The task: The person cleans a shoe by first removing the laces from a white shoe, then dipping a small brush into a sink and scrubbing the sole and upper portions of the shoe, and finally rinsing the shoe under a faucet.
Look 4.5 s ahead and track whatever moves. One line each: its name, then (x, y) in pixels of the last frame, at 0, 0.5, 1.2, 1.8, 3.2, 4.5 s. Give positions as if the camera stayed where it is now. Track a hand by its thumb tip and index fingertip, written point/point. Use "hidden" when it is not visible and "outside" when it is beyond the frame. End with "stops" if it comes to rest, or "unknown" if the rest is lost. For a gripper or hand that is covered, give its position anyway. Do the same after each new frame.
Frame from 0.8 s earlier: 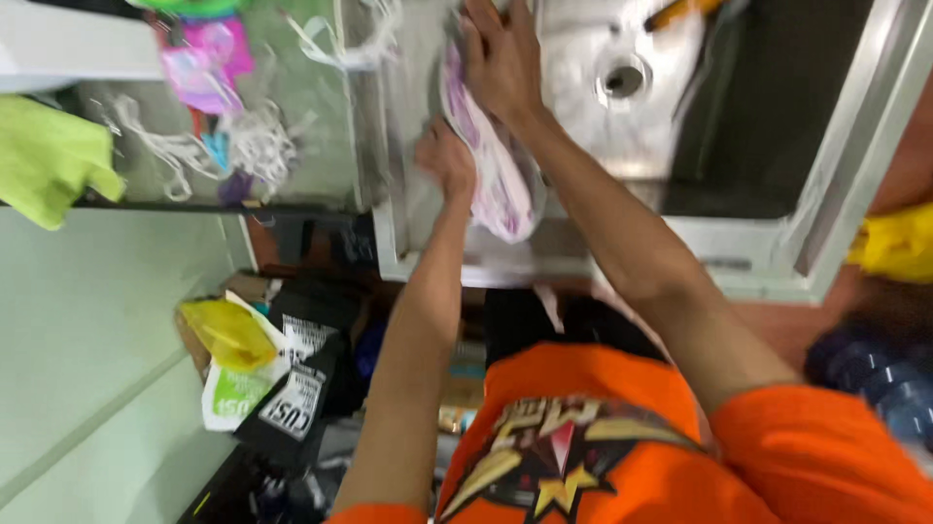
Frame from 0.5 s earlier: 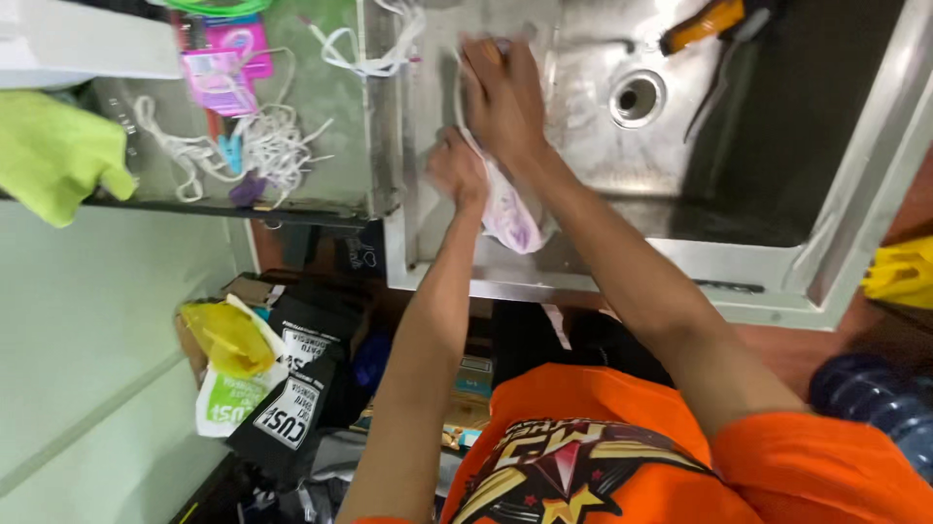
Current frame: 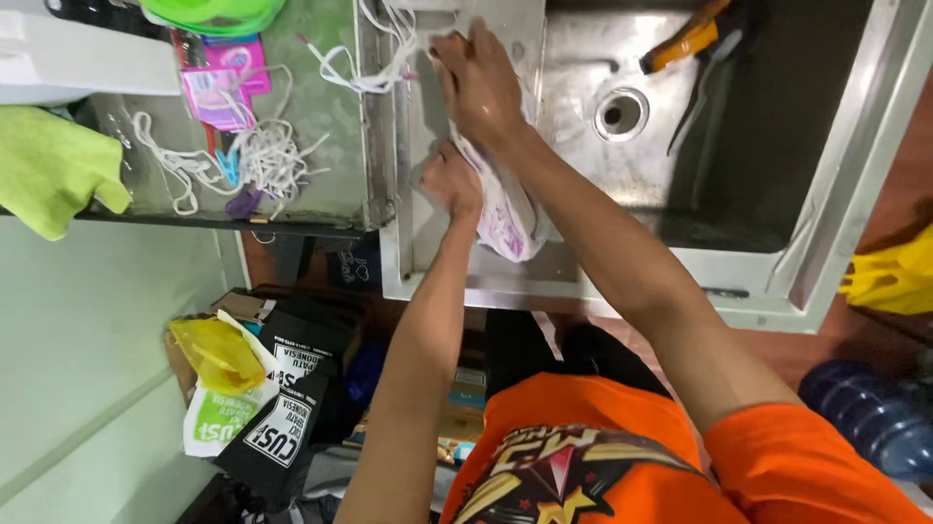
white and purple shoe: (496, 178) (495, 173) (493, 162) (496, 156) stops
small wooden scrub brush: (449, 49) (451, 65) (473, 126) (515, 174) (573, 206) (558, 235)
left hand: (443, 152)/(459, 172) (440, 145)/(463, 163) (445, 146)/(461, 152) (452, 145)/(468, 152) (452, 144)/(468, 156) (454, 151)/(459, 154)
right hand: (437, 58)/(433, 44) (436, 80)/(429, 56) (463, 146)/(444, 126) (502, 185)/(494, 162) (567, 213)/(567, 187) (543, 246)/(537, 227)

